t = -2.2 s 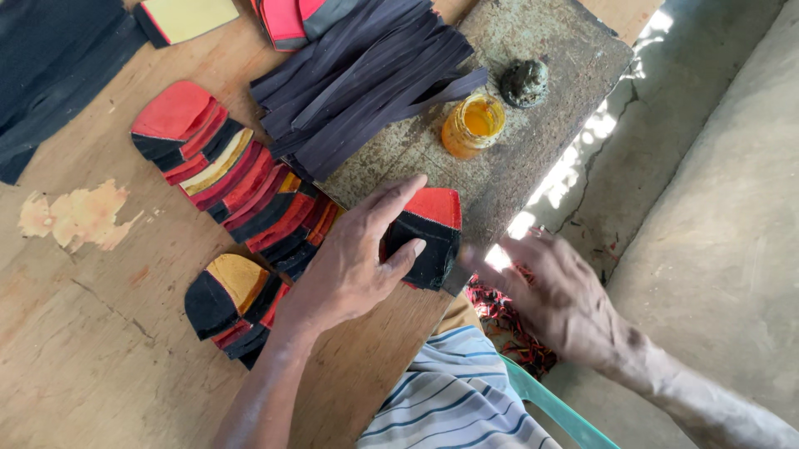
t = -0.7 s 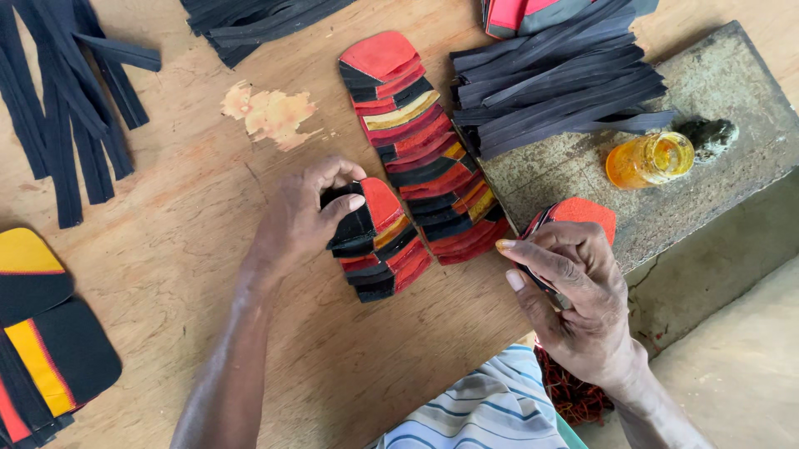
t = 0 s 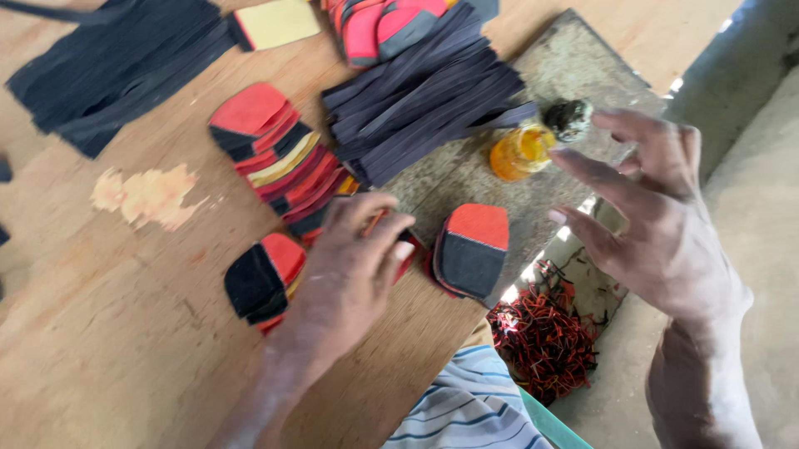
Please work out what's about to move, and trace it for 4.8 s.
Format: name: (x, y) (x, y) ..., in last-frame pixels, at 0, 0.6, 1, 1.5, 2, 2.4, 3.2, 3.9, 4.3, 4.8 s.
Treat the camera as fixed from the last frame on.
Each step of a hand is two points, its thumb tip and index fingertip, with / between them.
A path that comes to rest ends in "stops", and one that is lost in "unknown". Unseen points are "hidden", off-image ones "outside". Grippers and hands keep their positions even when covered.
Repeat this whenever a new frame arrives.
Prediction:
red and black leather piece: (473, 249) (483, 246) (482, 246) (489, 245) (491, 247) (488, 245) stops
left hand: (401, 249)/(404, 217) (477, 244)/(481, 199) (475, 243)/(482, 199) (475, 251)/(486, 209) stops
right hand: (553, 221)/(554, 162) (533, 194)/(523, 161) (564, 197)/(551, 149) (551, 274)/(550, 199) (521, 299)/(507, 212) (520, 315)/(504, 234) (517, 331)/(497, 280) (539, 274)/(536, 213) (530, 260)/(499, 205) (542, 270)/(507, 224)

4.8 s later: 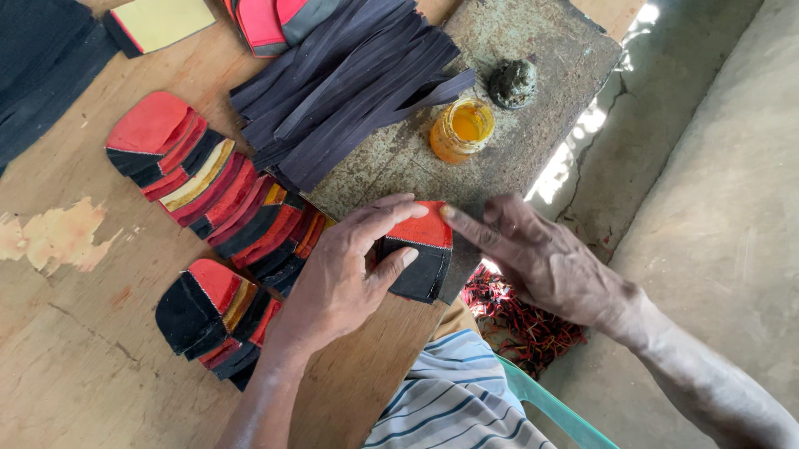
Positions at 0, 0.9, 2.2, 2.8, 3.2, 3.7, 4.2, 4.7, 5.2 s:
red and black leather piece: (417, 249) (416, 246) (207, 274) (204, 269) (177, 281) stops
pinkish-red and black leather piece: hidden hidden (373, 251) (373, 251) (373, 251) (406, 249) (411, 252) (416, 249) (417, 249)
left hand: (413, 253)/(421, 208) (417, 250)/(408, 182) (205, 268)/(202, 222) (193, 259)/(178, 235) (324, 254)/(314, 226) (401, 247)/(412, 214) (404, 250)/(418, 215) stops
right hand: (500, 260)/(452, 218) (510, 278)/(467, 242) (362, 321)/(334, 289) (349, 311)/(316, 266) (479, 213)/(465, 146) (485, 177)/(464, 138) (499, 174)/(481, 135) (480, 283)/(462, 199) (473, 288)/(445, 205)

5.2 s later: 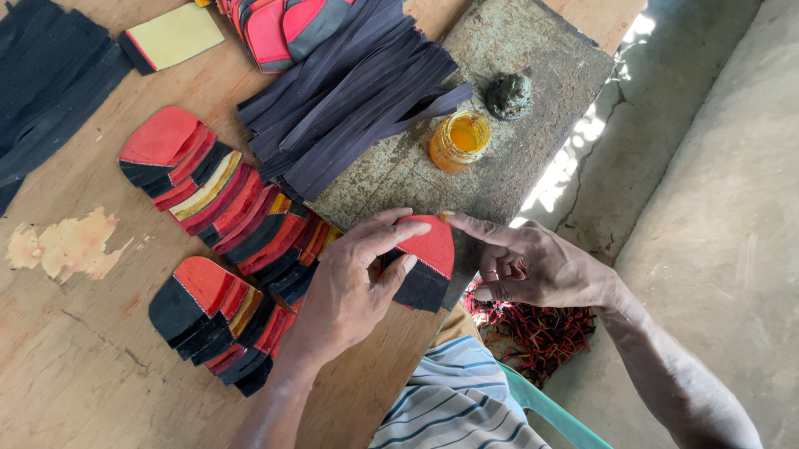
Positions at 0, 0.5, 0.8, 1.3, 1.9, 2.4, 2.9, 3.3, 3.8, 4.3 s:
pinkish-red and black leather piece: (421, 261) (418, 257) (418, 256) (415, 258) (418, 258) (419, 257) (417, 259) (417, 255) (418, 256) (369, 264)
left hand: (413, 260)/(423, 225) (412, 256)/(421, 220) (411, 254)/(420, 220) (409, 256)/(419, 222) (411, 257)/(421, 221) (410, 257)/(420, 221) (410, 258)/(418, 223) (414, 253)/(409, 203) (412, 254)/(411, 220) (373, 258)/(375, 219)
right hand: (477, 297)/(447, 217) (483, 323)/(452, 248) (479, 328)/(447, 275) (478, 329)/(458, 272) (497, 274)/(470, 229) (507, 255)/(446, 223) (494, 310)/(450, 279) (503, 281)/(459, 260) (479, 325)/(426, 320) (439, 341)/(423, 308)

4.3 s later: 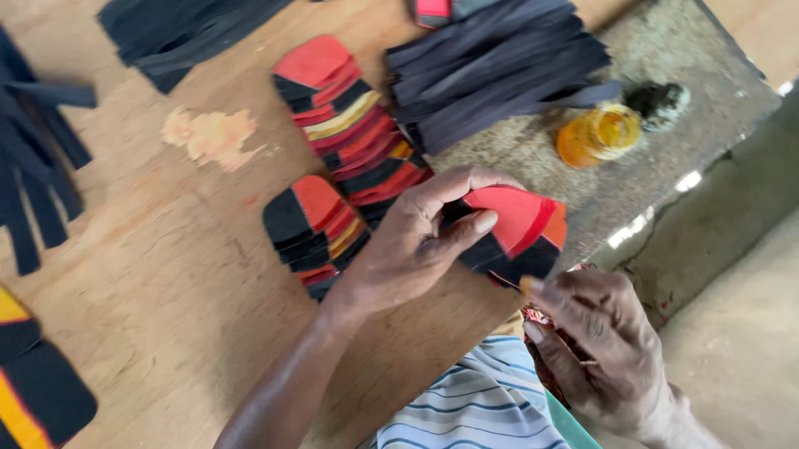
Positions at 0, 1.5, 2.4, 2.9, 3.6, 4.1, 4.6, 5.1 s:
pinkish-red and black leather piece: (502, 227) (284, 204) stops
orange and black leather piece: (544, 247) (544, 247) (571, 234) (581, 232) (579, 228) (573, 229) (562, 228) (554, 225)
left hand: (507, 222)/(519, 186) (449, 219)/(457, 190) (525, 250)/(545, 205) (526, 248)/(545, 204) (525, 248)/(546, 204) (526, 246)/(542, 201) stops
right hand: (535, 324)/(539, 286) (631, 205)/(634, 139) (641, 192)/(639, 149) (587, 295)/(594, 202) (562, 307)/(556, 229) (556, 329)/(547, 268) (557, 327)/(555, 279) (565, 328)/(548, 290)

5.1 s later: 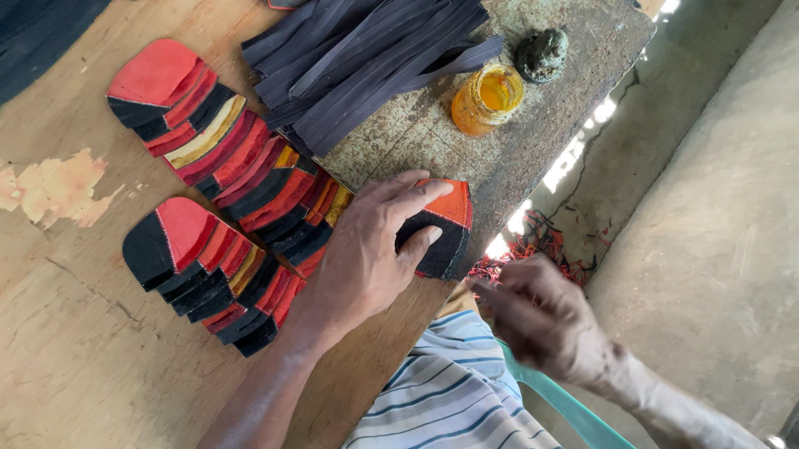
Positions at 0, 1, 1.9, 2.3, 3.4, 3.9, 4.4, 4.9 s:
orange and black leather piece: (436, 228) (438, 228) (442, 231) (448, 231) (161, 211) (180, 205) (151, 224) (151, 224)
black leather piece with red side panel: hidden hidden hidden hidden (395, 227) (395, 227) (395, 227) (441, 231)
left hand: (436, 233)/(443, 182) (438, 235)/(443, 183) (438, 238)/(448, 178) (442, 237)/(443, 196) (167, 210)/(151, 158) (178, 204)/(153, 159) (284, 202)/(273, 175) (443, 234)/(452, 190)
right hand: (498, 307)/(469, 277) (532, 238)/(480, 195) (500, 299)/(469, 269) (492, 312)/(450, 292) (349, 281)/(317, 228) (345, 279)/(312, 230) (500, 182)/(490, 101) (506, 150)/(489, 116)

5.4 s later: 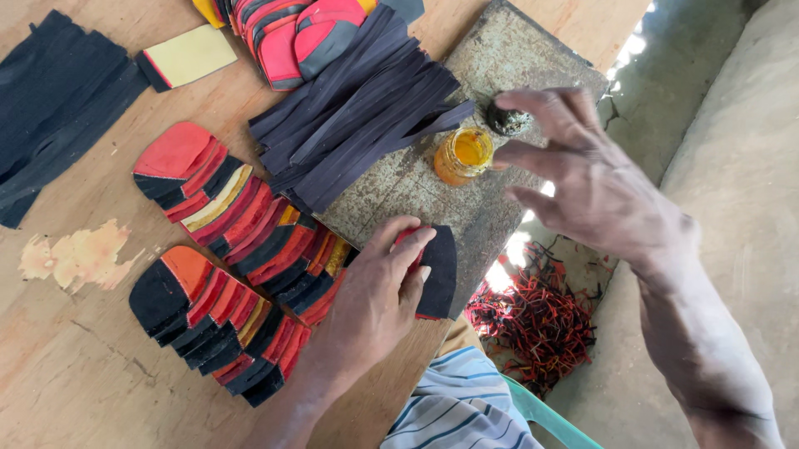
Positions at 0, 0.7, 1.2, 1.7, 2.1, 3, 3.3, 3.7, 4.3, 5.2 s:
black leather piece with red side panel: (428, 269) (433, 262) (432, 261) (426, 259) (425, 259) (424, 260) (424, 258) (422, 257) (428, 258) (415, 282)
right hand: (510, 193)/(497, 162) (485, 305)/(458, 224) (487, 319)/(461, 242) (486, 338)/(455, 288) (483, 333)/(460, 285) (501, 306)/(473, 275) (510, 256)/(451, 217) (506, 276)/(460, 255) (503, 302)/(465, 282) (499, 330)/(494, 301)

